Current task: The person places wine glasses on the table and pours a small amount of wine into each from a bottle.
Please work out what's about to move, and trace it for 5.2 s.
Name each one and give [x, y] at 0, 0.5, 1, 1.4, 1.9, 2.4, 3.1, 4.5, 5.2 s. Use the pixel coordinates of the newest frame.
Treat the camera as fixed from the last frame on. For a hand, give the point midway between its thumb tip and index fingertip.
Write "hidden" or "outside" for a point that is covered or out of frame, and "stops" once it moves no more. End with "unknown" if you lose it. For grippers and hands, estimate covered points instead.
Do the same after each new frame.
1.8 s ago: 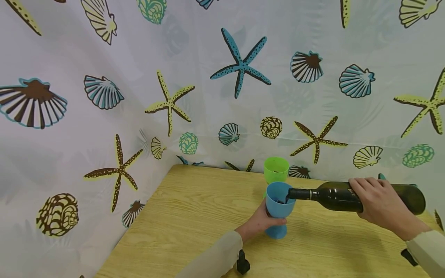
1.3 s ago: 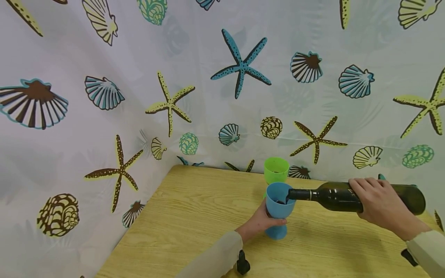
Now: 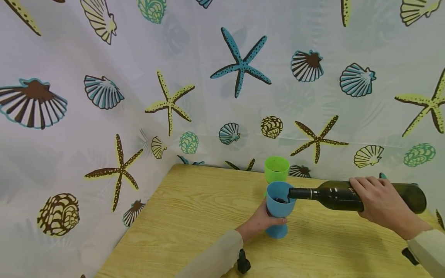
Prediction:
dark green wine bottle: [355, 196] [355, 197] [355, 197] [355, 197] [355, 196] [355, 196] [356, 196] [356, 196] [353, 206]

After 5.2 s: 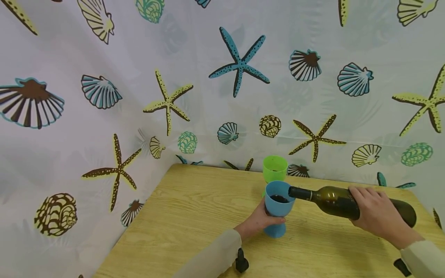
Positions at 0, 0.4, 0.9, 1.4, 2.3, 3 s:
blue plastic goblet: [279, 207] [279, 207] [278, 207] [278, 207] [276, 206] [260, 197]
dark green wine bottle: [351, 205] [349, 210] [343, 210] [331, 206] [347, 191] [354, 187]
left hand: [263, 197] [263, 197] [263, 197] [262, 197] [260, 196] [246, 188]
right hand: [324, 198] [324, 203] [320, 204] [310, 201] [319, 186] [327, 182]

